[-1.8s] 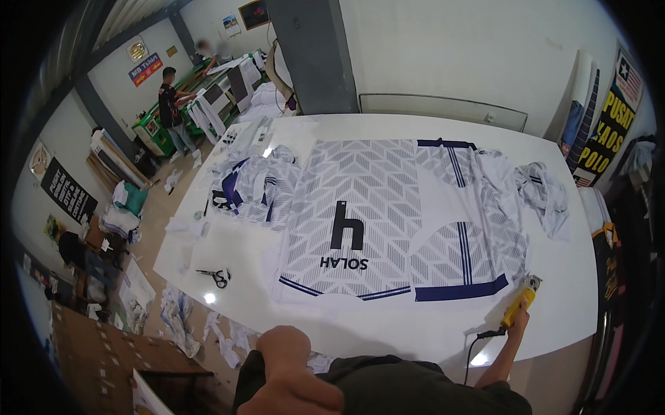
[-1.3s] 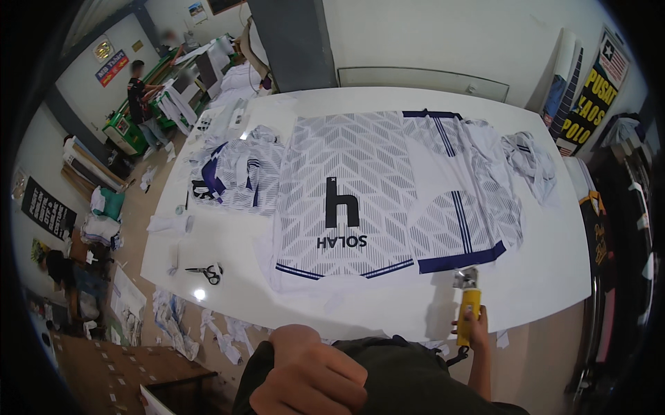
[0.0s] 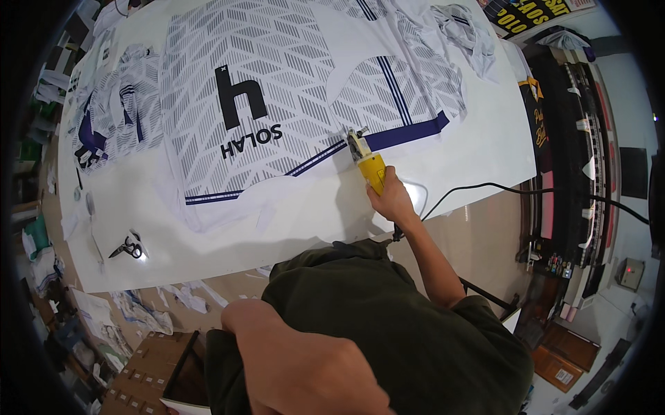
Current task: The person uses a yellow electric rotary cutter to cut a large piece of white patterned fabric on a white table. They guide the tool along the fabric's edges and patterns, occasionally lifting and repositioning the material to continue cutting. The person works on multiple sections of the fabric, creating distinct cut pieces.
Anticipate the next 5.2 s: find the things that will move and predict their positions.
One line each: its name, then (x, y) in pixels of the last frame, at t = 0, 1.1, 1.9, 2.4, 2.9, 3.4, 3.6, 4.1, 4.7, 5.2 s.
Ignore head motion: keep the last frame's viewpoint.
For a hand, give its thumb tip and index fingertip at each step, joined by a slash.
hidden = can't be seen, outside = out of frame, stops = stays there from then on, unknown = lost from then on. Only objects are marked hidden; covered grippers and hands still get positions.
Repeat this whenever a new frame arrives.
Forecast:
yellow electric rotary cutter: (369, 164) (352, 126) (345, 92) (352, 83) (357, 85) (344, 53) (339, 40) (326, 14) outside outside
left hand: outside (228, 209)/(199, 179) (233, 209)/(202, 180) (235, 208)/(202, 180) (230, 211)/(200, 180) (228, 215)/(196, 182) (229, 217)/(196, 183) (230, 220)/(196, 185) (233, 225)/(197, 190) (232, 224)/(195, 193)
right hand: (369, 187)/(385, 175) (350, 145)/(369, 138) (334, 103)/(359, 103) (340, 89)/(365, 91) (351, 98)/(372, 92) (342, 65)/(359, 58) (337, 53)/(353, 45) (324, 24)/(339, 16) (311, 3)/outside outside

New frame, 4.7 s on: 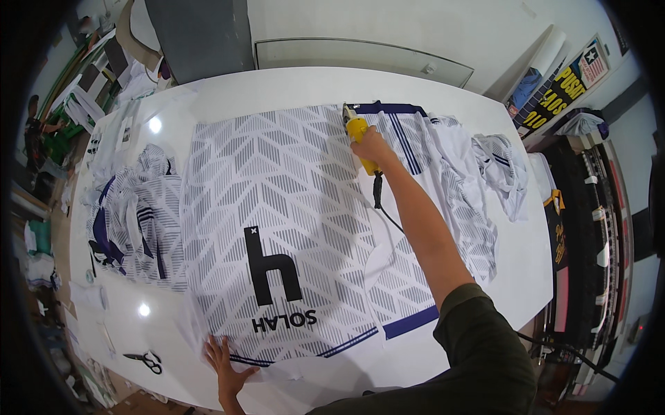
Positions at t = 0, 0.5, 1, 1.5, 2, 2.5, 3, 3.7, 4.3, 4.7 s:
yellow electric rotary cutter: (357, 131) (350, 105) (457, 214) (519, 284) (497, 299) (409, 300) (405, 357) (374, 389) (371, 363) (366, 333)
patterned jersey panel printed SOLAH 4: (275, 230) (275, 230) (276, 225) (360, 294) (300, 205) (270, 260) (271, 279) (274, 273) stops
patterned fabric sheet with purple cuffs and collar: (442, 202) (442, 202) (444, 220) (460, 252) stops
left hand: (259, 374)/(223, 337) (258, 374)/(221, 339) (278, 168)/(243, 165) (385, 275)/(375, 246) (320, 174)/(297, 153) (280, 353)/(255, 309) (294, 371)/(271, 331) (298, 374)/(282, 330) unknown
right hand: (353, 145)/(371, 133) (344, 114)/(362, 107) (454, 221)/(461, 214) (518, 288)/(517, 285) (494, 307)/(496, 298) (407, 310)/(410, 299) (401, 372)/(414, 361) (368, 405)/(386, 396) (365, 381)/(383, 373) (362, 350)/(381, 342)

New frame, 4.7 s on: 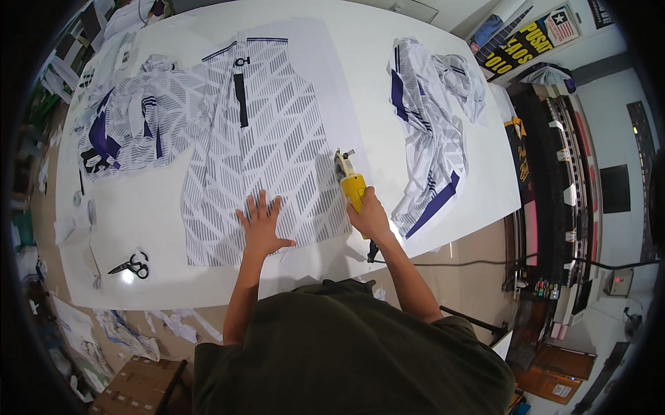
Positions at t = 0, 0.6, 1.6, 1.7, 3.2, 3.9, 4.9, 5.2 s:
yellow electric rotary cutter: (352, 187) (341, 139) (340, 91) (342, 92) (309, 64) (308, 38) (394, 211) (380, 247)
patterned jersey panel printed SOLAH 4: (262, 156) (262, 156) (262, 156) (262, 156) (262, 156) (262, 156) (239, 204) (239, 215)
white fabric offcuts: hidden hidden hidden hidden (353, 133) (353, 133) (393, 147) (388, 187)
left hand: (292, 248)/(276, 199) (293, 250)/(277, 200) (296, 241)/(263, 199) (296, 242)/(262, 200) (303, 242)/(268, 201) (305, 244)/(273, 209) (280, 255)/(260, 213) (291, 249)/(264, 207)
right hand: (350, 205)/(366, 197) (338, 156)/(354, 148) (346, 102)/(354, 92) (347, 103)/(355, 93) (304, 75)/(323, 66) (299, 44)/(321, 38) (395, 228)/(407, 217) (379, 266)/(394, 253)

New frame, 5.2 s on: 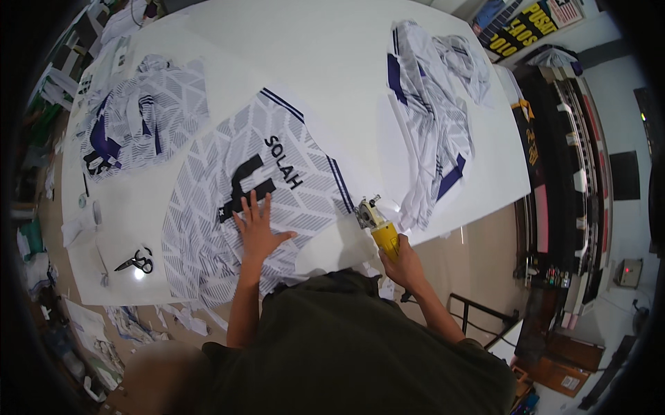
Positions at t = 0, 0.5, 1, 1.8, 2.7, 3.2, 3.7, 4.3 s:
yellow electric rotary cutter: (383, 233) (366, 262) (360, 245) (347, 189) (356, 190) (345, 185) (330, 165) (324, 141)
left hand: (293, 237)/(265, 196) (279, 250)/(254, 202) (281, 249)/(255, 202) (282, 250)/(256, 202) (275, 258)/(251, 204) (276, 258)/(253, 204) stops
right hand: (382, 253)/(398, 239) (363, 280)/(379, 267) (357, 265)/(374, 254) (344, 208)/(361, 201) (366, 208)/(373, 189) (351, 204)/(362, 187) (330, 185)/(346, 173) (319, 158)/(339, 150)

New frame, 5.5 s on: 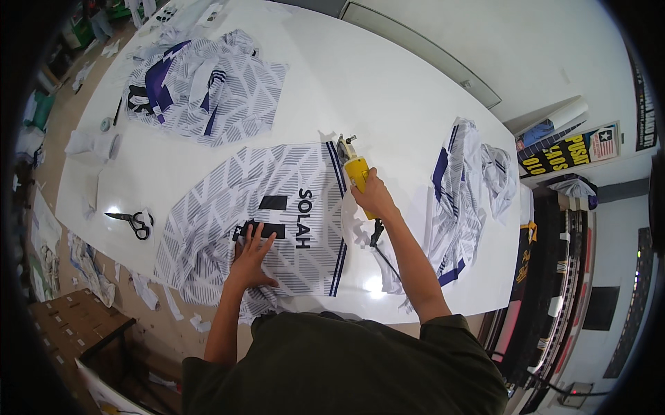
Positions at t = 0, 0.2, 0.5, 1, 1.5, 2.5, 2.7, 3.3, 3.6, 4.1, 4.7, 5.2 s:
yellow electric rotary cutter: (356, 171) (353, 158) (356, 158) (447, 285) (460, 322) (472, 282) (473, 281) (483, 278) stops
patterned jersey panel printed SOLAH 4: (247, 226) (247, 226) (244, 226) (218, 122) (210, 82) stops
patterned fabric sheet with purple cuffs and collar: (455, 205) (455, 205) (455, 205) (455, 205) (455, 205) (455, 205) (455, 205) (460, 215) (453, 219) (431, 295) (380, 103) (338, 115)
white fabric offcuts: (400, 259) (400, 259) (400, 259) (400, 259) (400, 259) (337, 236) (334, 250) hidden hidden hidden hidden hidden
left hand: (273, 290)/(275, 235) (273, 289)/(276, 236) (264, 259)/(248, 224) (211, 119)/(201, 106) (362, 312)/(369, 295) (336, 258)/(323, 238) (311, 303)/(308, 295) (434, 283)/(436, 271) (363, 245)/(367, 233) (83, 271)/(67, 238) outside (288, 119)/(332, 96)
right hand: (354, 188)/(370, 179) (350, 175)/(367, 166) (354, 172)/(372, 163) (440, 288)/(441, 288) (454, 325)/(451, 326) (468, 282)/(463, 286) (471, 281)/(463, 286) (458, 237)/(465, 227) (462, 257)/(461, 246) (469, 334)/(462, 322) (569, 169)/(564, 166) (384, 168)/(397, 134)

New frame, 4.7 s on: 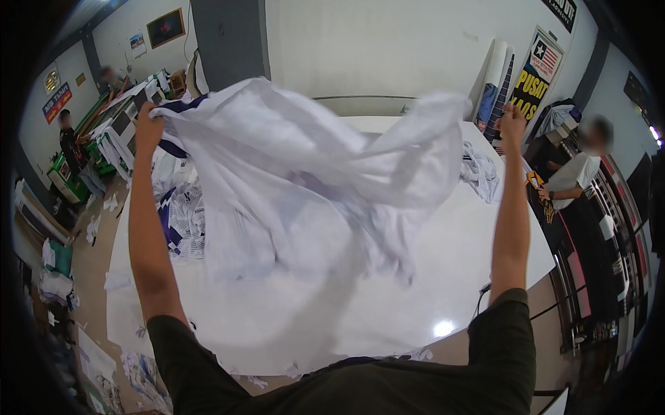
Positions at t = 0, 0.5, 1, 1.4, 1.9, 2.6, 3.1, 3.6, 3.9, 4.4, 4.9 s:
yellow electric rotary cutter: (505, 257) (505, 257) (505, 257) (505, 257) (505, 257) (505, 257) (505, 257) (505, 257) (501, 263) (451, 313) (405, 282)
patterned fabric sheet with purple cuffs and collar: (312, 176) (265, 200) (236, 298) (306, 239) (371, 165) (358, 203) (356, 211) (350, 224) stops
left hand: (161, 117)/(160, 111) (224, 215)/(238, 195) (96, 361)/(86, 346) (170, 190)/(170, 179) (180, 206)/(184, 184) (265, 286)/(259, 272) (281, 303)/(254, 284) (287, 308)/(262, 295) (285, 310)/(263, 301) (289, 304)/(264, 286) (295, 284)/(274, 265)
right hand: (499, 110)/(495, 112) (340, 219)/(336, 190) (394, 220)/(392, 223) (437, 138)/(441, 131) (522, 172)/(520, 160) (464, 243)/(467, 237) (458, 258)/(465, 248) (501, 256)/(503, 262) (503, 261)/(498, 262) (448, 323)/(456, 318) (402, 297)/(415, 286)

